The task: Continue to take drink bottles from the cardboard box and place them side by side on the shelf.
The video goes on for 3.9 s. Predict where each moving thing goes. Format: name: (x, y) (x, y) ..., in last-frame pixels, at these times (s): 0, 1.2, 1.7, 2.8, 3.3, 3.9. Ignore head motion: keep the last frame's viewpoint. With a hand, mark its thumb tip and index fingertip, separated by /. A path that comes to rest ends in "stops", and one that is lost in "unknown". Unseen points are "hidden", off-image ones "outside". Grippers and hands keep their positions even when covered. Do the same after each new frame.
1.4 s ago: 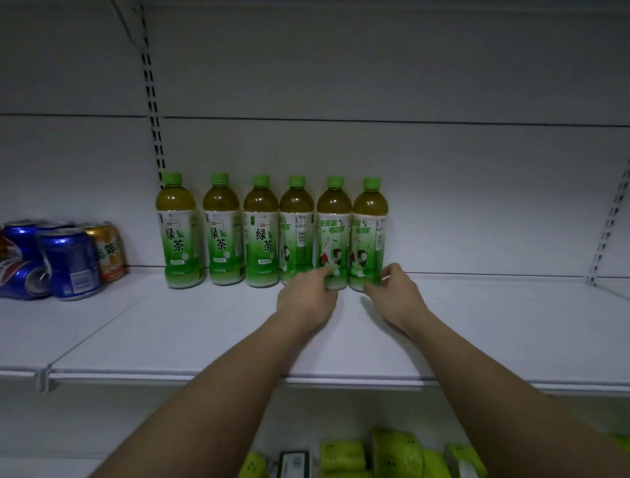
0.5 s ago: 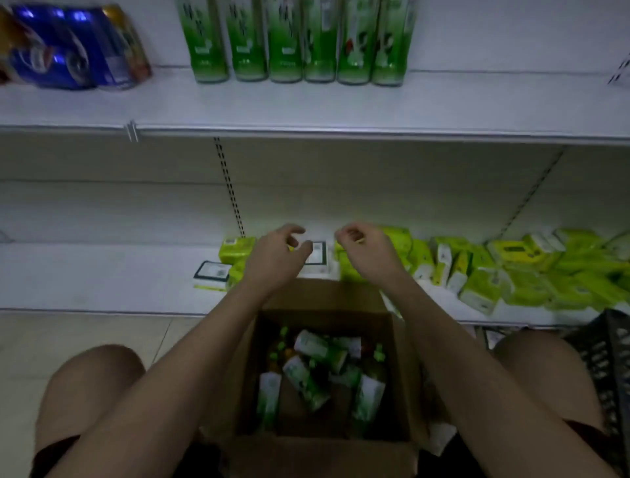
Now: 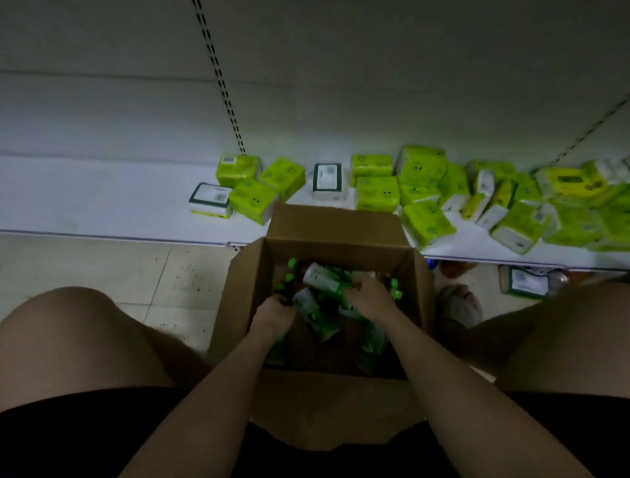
green tea bottle: (277, 330) (284, 319) (279, 298) (238, 195) outside outside
green tea bottle: (327, 282) (325, 292) (327, 284) (358, 181) outside outside
left hand: (297, 304)/(290, 305) (296, 323)/(285, 315) (292, 321)/(274, 296) (252, 190)/(262, 180) outside outside
right hand: (342, 287)/(346, 291) (327, 311)/(339, 296) (324, 304)/(327, 296) (358, 170)/(329, 178) unknown

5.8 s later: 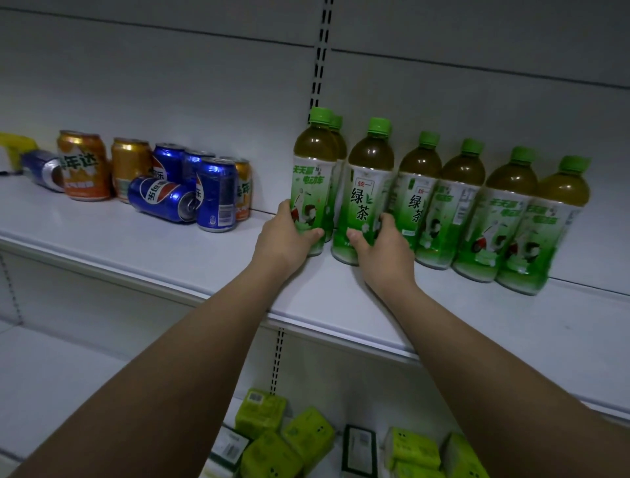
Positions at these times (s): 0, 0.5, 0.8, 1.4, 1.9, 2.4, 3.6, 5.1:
green tea bottle: outside outside outside outside outside outside outside (437, 229)
green tea bottle: outside outside outside outside outside outside outside (567, 262)
left hand: (322, 230)/(300, 207) (321, 251)/(289, 236) (344, 264)/(319, 254) outside outside outside outside (462, 277)/(404, 235)
right hand: (351, 226)/(371, 217) (375, 254)/(382, 254) (397, 270)/(403, 292) outside outside outside outside (547, 243)/(533, 224)

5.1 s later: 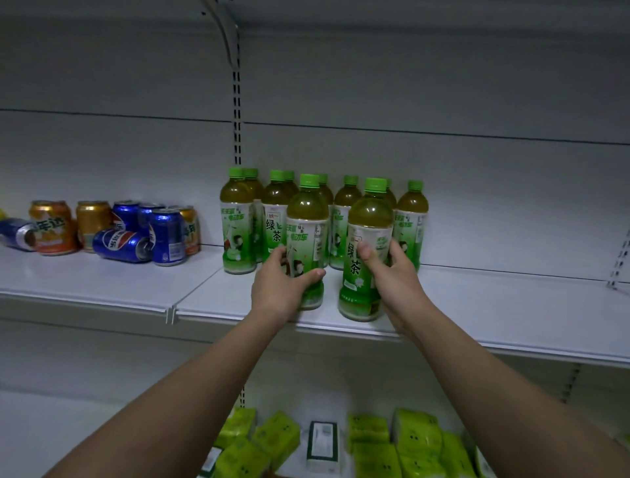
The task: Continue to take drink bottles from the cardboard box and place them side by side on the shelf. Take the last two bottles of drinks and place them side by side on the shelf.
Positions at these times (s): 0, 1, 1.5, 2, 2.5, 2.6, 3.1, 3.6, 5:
green tea bottle: (307, 241) (311, 232) (314, 226) stops
green tea bottle: (367, 250) (351, 234) (346, 228) (347, 229) (349, 224) stops
left hand: (325, 270)/(294, 248) (323, 273)/(299, 256) (323, 264)/(301, 249) (322, 271)/(305, 255) (322, 306)/(313, 303) (319, 339)/(313, 339) outside outside outside
right hand: (356, 241)/(364, 230) (339, 266)/(359, 248) (334, 257)/(352, 241) (340, 270)/(354, 256) (346, 308)/(357, 323) (346, 334)/(354, 349) outside outside outside

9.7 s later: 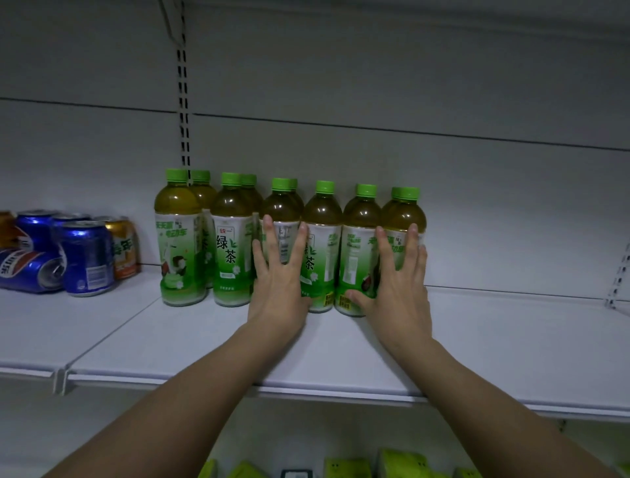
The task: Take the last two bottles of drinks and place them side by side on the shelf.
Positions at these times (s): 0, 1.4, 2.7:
green tea bottle: (180, 239) (186, 234) (195, 238)
green tea bottle: (401, 253) (387, 254) (396, 251)
left hand: (308, 292)/(300, 217) (248, 259)/(156, 224) (190, 216)/(199, 230)
right hand: (347, 288)/(384, 222) (245, 255)/(254, 201) (384, 228)/(408, 222)

